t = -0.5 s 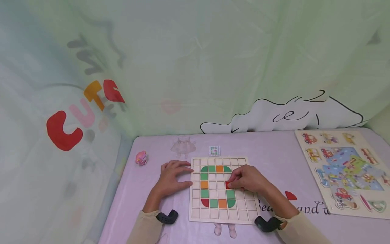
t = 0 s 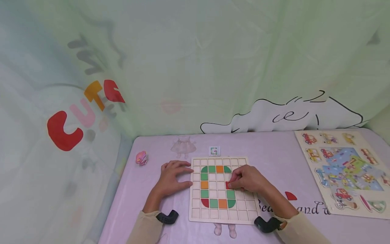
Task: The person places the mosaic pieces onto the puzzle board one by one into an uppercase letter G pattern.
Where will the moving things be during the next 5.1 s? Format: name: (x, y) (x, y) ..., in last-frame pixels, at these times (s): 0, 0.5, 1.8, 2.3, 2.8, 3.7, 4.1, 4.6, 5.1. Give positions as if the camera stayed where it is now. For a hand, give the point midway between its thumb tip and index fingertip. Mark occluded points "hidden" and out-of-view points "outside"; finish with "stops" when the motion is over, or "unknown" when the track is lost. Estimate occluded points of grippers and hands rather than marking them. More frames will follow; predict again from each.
red quarter-circle mosaic piece: (291, 196) (291, 196) (289, 194) (283, 193) (283, 188) (248, 181) (241, 181) (229, 177) (223, 183)
right hand: (238, 185) (239, 185) (292, 194) (290, 195) (284, 194) (253, 185) (245, 185) (234, 179) (230, 182)

